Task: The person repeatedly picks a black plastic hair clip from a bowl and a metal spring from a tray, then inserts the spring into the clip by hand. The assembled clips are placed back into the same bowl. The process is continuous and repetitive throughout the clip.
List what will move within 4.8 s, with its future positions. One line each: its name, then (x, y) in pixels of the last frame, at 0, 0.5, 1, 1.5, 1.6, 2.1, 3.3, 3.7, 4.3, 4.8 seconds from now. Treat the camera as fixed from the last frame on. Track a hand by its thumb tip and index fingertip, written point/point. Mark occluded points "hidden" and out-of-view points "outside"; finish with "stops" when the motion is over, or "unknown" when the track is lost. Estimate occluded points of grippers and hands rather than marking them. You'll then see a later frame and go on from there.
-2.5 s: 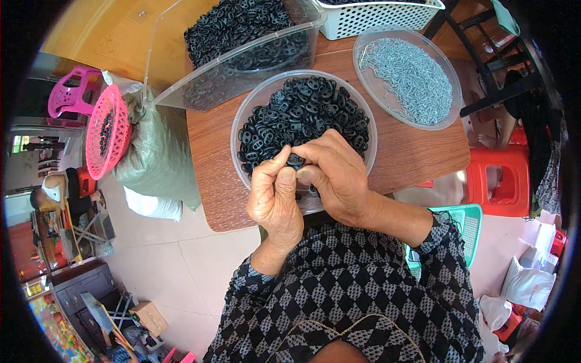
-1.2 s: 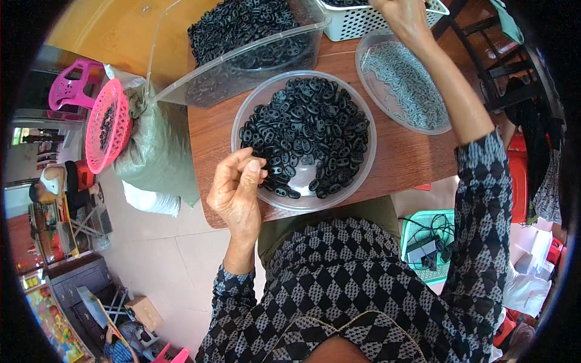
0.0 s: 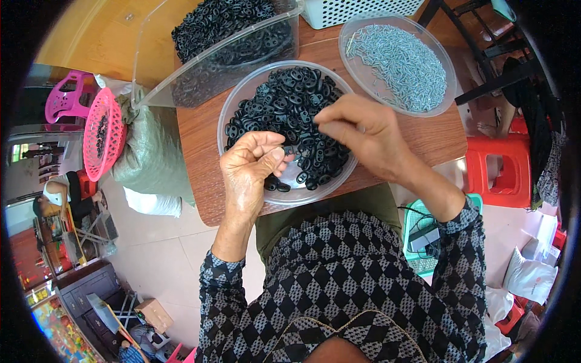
black plastic clip housing: (290, 150) (288, 162) (290, 160) (297, 161) (287, 162) (288, 160) hidden hidden hidden hidden
left hand: (282, 149)/(282, 142) (282, 160)/(280, 147) (288, 163)/(287, 152) (293, 162)/(292, 154) (289, 160)/(290, 156) (288, 160)/(290, 155) (293, 164)/(291, 159) (292, 170)/(288, 165) (284, 162)/(287, 169) (286, 170)/(283, 167)
right hand: (327, 129)/(324, 120) (300, 162)/(299, 160) (301, 160)/(303, 161) (311, 146)/(310, 140) (344, 111)/(344, 104) (377, 85)/(376, 83) (305, 159)/(303, 158) (294, 157)/(292, 147) (292, 166)/(283, 161) (296, 162)/(292, 152)

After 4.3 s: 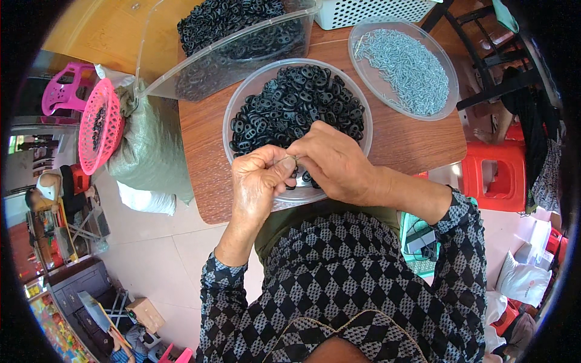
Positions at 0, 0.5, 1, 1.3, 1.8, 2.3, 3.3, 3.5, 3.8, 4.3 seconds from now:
black plastic clip housing: hidden hidden hidden hidden hidden (290, 154) (288, 153) (287, 153) (288, 153) (275, 136)
small metal spring: (294, 158) (298, 159) (288, 155) (282, 153) (293, 155) (293, 153) (293, 150) (293, 151) (292, 150) (282, 149)
left hand: (292, 156)/(294, 164) (294, 164)/(291, 162) (284, 153)/(284, 157) (280, 154)/(279, 155) (289, 157)/(289, 160) (287, 152)/(285, 140) (286, 151)/(288, 150) (286, 151)/(290, 150) (286, 152)/(289, 151) (275, 136)/(278, 135)
right hand: (300, 160)/(293, 154) (304, 157)/(300, 146) (308, 157)/(301, 150) (307, 166)/(298, 159) (301, 158)/(303, 155) (308, 150)/(312, 150) (303, 149)/(302, 153) (303, 151)/(302, 154) (301, 153)/(303, 157) (285, 138)/(294, 139)

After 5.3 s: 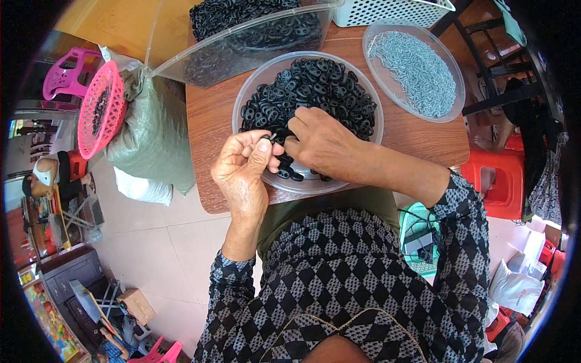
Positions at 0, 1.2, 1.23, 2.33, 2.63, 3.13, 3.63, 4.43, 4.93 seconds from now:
black plastic clip housing: (267, 138) (272, 126) (273, 126) (278, 133) (282, 133) (291, 138) (298, 140) stops
small metal spring: (273, 136) (279, 123) (279, 123) (284, 129) (286, 129) (294, 133) (301, 136) hidden hidden
left hand: (265, 138)/(265, 135) (271, 126)/(271, 123) (272, 125)/(271, 122) (276, 134)/(278, 132) (277, 134)/(279, 132) (288, 139)/(287, 128) (293, 142)/(286, 127) (294, 143)/(285, 127) (297, 138)/(287, 122)
right hand: (302, 153)/(304, 147) (306, 135)/(298, 132) (306, 135)/(299, 132) (306, 130)/(303, 125) (309, 133)/(304, 123) (311, 126)/(304, 122) (310, 126)/(304, 124) (311, 131)/(304, 128) (308, 130)/(301, 129)

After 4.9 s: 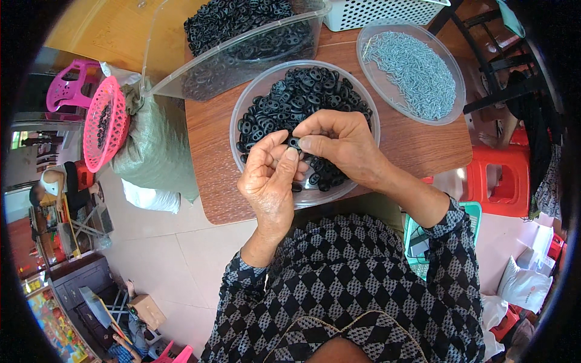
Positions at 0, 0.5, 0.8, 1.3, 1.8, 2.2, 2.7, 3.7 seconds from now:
black plastic two-hole clip insert: (295, 143) (294, 142) (294, 141) (296, 146) (298, 147) (296, 149) (296, 153) (292, 158)
left hand: (294, 149)/(284, 133) (288, 149)/(283, 132) (288, 147)/(282, 130) (290, 154)/(284, 136) (292, 155)/(287, 134) (293, 160)/(285, 138) (290, 163)/(283, 143) (288, 166)/(283, 150)
right hand: (304, 142)/(297, 140) (305, 154)/(301, 139) (305, 156)/(301, 137) (306, 159)/(302, 140) (307, 162)/(303, 141) (301, 164)/(302, 141) (300, 164)/(303, 143) (295, 165)/(297, 148)

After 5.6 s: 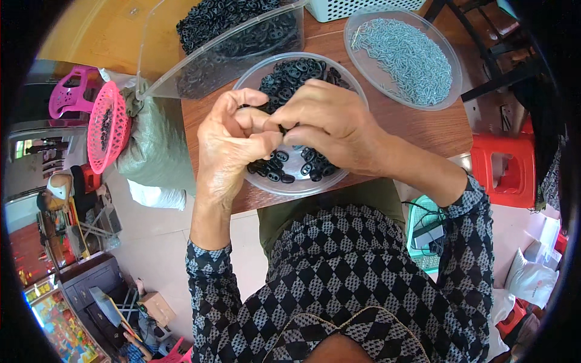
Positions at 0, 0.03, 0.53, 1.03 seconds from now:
left hand: (275, 136)/(259, 102) (276, 135)/(260, 100) (277, 128)/(270, 100) (280, 138)/(271, 124)
right hand: (298, 131)/(286, 120) (291, 133)/(279, 121) (286, 137)/(283, 128) (304, 127)/(306, 123)

